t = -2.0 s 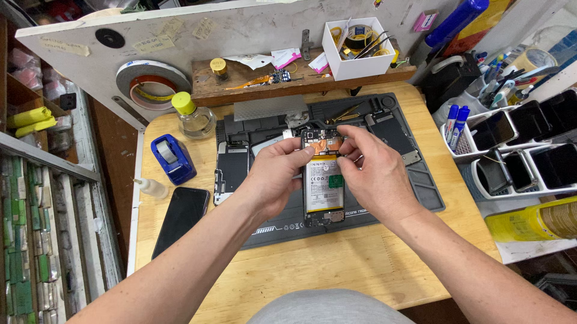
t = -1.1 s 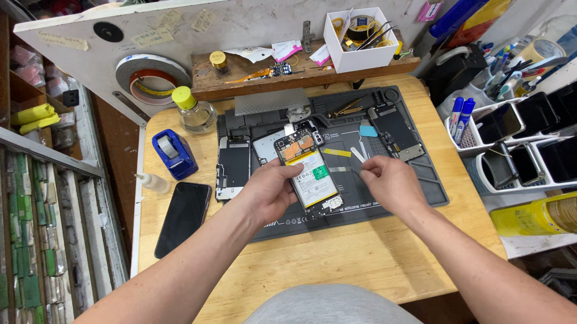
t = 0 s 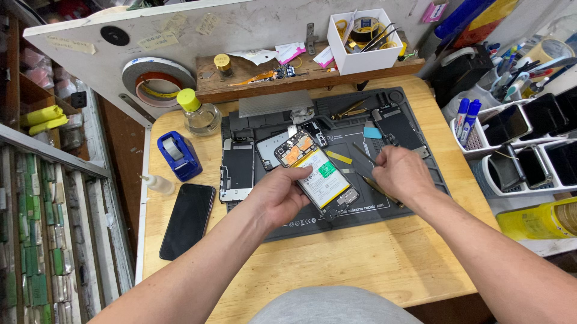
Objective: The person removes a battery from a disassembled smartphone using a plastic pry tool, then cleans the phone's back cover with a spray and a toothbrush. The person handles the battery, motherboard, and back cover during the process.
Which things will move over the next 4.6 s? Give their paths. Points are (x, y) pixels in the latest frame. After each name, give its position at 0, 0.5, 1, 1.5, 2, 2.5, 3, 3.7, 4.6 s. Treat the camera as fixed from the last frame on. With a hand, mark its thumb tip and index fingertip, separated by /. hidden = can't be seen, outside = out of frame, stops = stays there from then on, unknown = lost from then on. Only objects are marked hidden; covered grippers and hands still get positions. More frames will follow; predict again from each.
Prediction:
opened smartphone chassis: (316, 175) (317, 177) (315, 186) (316, 195) stops
white phone battery with yellow edges: (321, 179) (322, 182) (321, 189) (321, 196) stops
flat gray pry tool: (370, 159) (364, 137) (347, 168) (336, 166) (338, 157) (339, 153) (345, 170) (349, 172) (334, 158)
left hand: (307, 166)/(314, 162) (309, 169)/(316, 164) (308, 181)/(313, 181) (309, 211)/(305, 200) (317, 215)/(316, 192) stops
right hand: (378, 171)/(378, 164) (348, 149)/(349, 141) (334, 173)/(334, 170) (330, 174)/(333, 172) (328, 166)/(328, 166) (327, 162)/(330, 165) (337, 179)/(340, 179) (342, 180)/(347, 180) (324, 165)/(325, 165)

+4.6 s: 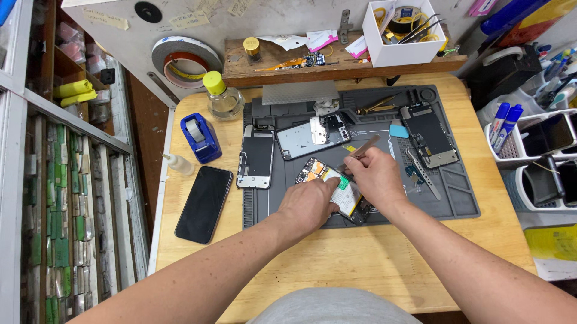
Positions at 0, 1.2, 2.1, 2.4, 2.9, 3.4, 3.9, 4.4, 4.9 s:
opened smartphone chassis: (334, 191) (337, 191) (336, 189) (332, 165) (337, 160) (343, 164) stops
white phone battery with yellow edges: (343, 193) (345, 193) (338, 193) (341, 185) (344, 175) (346, 165) (350, 162) stops
flat gray pry tool: (359, 153) (358, 149) (355, 145) (354, 147) (353, 151) (369, 155) (370, 171) (377, 157) (361, 168)
left hand: (336, 208)/(334, 184) (337, 208)/(336, 183) (322, 210)/(324, 172) (327, 161)/(328, 149) (329, 164)/(330, 153) (331, 153)/(334, 150) (335, 147)/(334, 149) stops
right hand: (347, 160)/(349, 160) (343, 156)/(346, 162) (341, 156)/(342, 156) (336, 165)/(338, 160) (342, 151)/(349, 151) (353, 159)/(354, 158) (360, 170)/(366, 165) (361, 158)/(363, 158) (353, 165)/(361, 165)

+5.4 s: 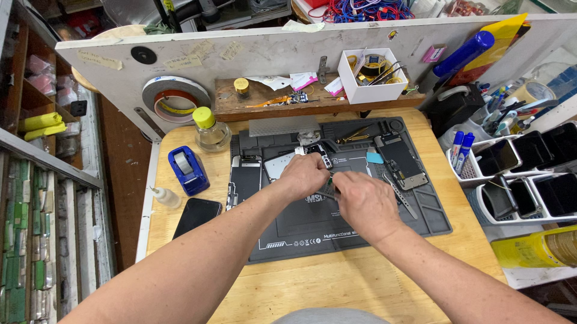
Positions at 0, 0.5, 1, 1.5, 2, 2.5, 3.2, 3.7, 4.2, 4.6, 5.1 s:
white phone battery with yellow edges: (332, 185) (331, 187) (330, 188) (332, 189) (333, 188) (335, 192) (335, 193) (335, 195) (335, 197) (335, 194) (338, 193)
flat gray pry tool: (331, 183) (339, 188) (356, 176) (365, 174) (356, 188) (365, 173) (367, 189) (366, 191) (369, 192) (369, 191) (372, 183)
left hand: (323, 175)/(320, 175) (323, 173)/(319, 175) (318, 175)/(320, 179) (318, 172)/(320, 175) (318, 173)/(320, 182) (319, 171)/(319, 177) (314, 173)/(318, 177) (316, 169)/(319, 175) (315, 171)/(318, 182) (307, 163)/(307, 150) (336, 180)/(326, 190)
right hand: (338, 192)/(341, 187) (330, 186)/(341, 184) (340, 173)/(339, 173) (345, 169)/(342, 175) (344, 192)/(350, 190) (347, 175)/(350, 185) (349, 188)/(358, 187) (350, 186)/(361, 194) (350, 185)/(362, 194) (352, 188)/(362, 196) (352, 182)/(361, 188)

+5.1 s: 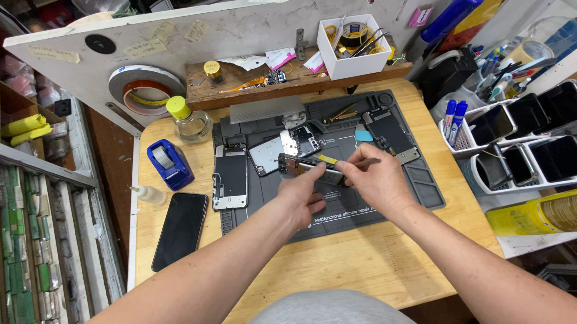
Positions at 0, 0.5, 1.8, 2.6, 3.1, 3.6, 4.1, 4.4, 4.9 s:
opened smartphone chassis: (316, 170) (319, 167) (310, 170) (311, 165) (313, 163) (316, 167) (318, 167) (335, 170) (328, 203)
white phone battery with yellow edges: (326, 176) (325, 173) (322, 178) (325, 177) (326, 177) (327, 185) (321, 188) (300, 179) (321, 175)
flat gray pry tool: (360, 164) (387, 135) (307, 164) (319, 153) (326, 146) (327, 150) (373, 193) (398, 217) (376, 212)
left hand: (324, 163)/(316, 175) (326, 164)/(313, 177) (326, 165)/(312, 173) (324, 167)/(316, 172) (323, 168)/(325, 164) (319, 180)/(321, 176) (315, 185)/(313, 179) (296, 179)/(293, 167) (308, 168)/(316, 166)
right hand: (339, 164)/(349, 170) (373, 126)/(371, 118) (322, 162)/(319, 158) (317, 143)/(318, 150) (318, 139)/(318, 151) (329, 138)/(326, 151) (342, 177)/(340, 171) (356, 173)/(353, 184) (341, 150)/(330, 166)

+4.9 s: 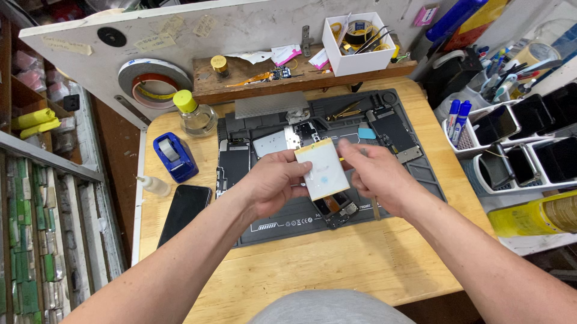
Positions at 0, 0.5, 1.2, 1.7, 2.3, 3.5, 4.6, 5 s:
opened smartphone chassis: (332, 200) (332, 200) (332, 200) (332, 200) (332, 200) (332, 200) (326, 178) (327, 163)
white phone battery with yellow edges: (322, 169) (324, 162) (322, 150) (318, 149) (324, 145) (315, 150) (277, 219) (277, 219)
flat gray pry tool: (375, 207) (367, 197) (370, 197) (362, 198) (366, 197) (357, 193) (374, 218) (371, 201)
left hand: (309, 162)/(317, 161) (315, 150)/(322, 152) (318, 155)/(320, 155) (310, 144)/(315, 152) (308, 145)/(314, 149) (311, 164)/(307, 158) (303, 166)/(304, 171) (309, 165)/(310, 161)
right hand: (342, 145)/(330, 162) (332, 151)/(330, 158) (332, 160)/(332, 158) (327, 163)/(328, 159) (336, 145)/(334, 156) (323, 147)/(323, 146) (342, 180)/(342, 183) (347, 170)/(345, 176)

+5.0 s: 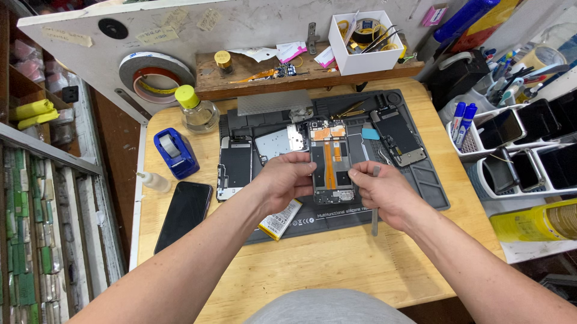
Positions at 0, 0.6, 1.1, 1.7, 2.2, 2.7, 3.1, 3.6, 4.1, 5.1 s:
opened smartphone chassis: (331, 163) (326, 158) (327, 156) (321, 167) (330, 170) (331, 170) (330, 170) (328, 166) (323, 169) (317, 161)
flat gray pry tool: (375, 202) (371, 200) (371, 196) (375, 179) (381, 195) (386, 212) hidden hidden hidden hidden
left hand: (313, 165)/(314, 161) (308, 163)/(309, 158) (310, 158)/(313, 155) (311, 162)/(320, 156) (322, 167)/(328, 159) (324, 166)/(330, 161) (322, 163)/(328, 162) (319, 160)/(323, 156) (315, 152)/(325, 155) (306, 148)/(317, 148)
right hand: (351, 171)/(348, 177) (346, 168)/(340, 170) (346, 166)/(341, 167) (362, 167)/(369, 137) (341, 149)/(344, 121) (347, 152)/(336, 123) (342, 151)/(337, 139) (338, 153)/(340, 150) (339, 153)/(343, 150) (342, 156)/(346, 138)

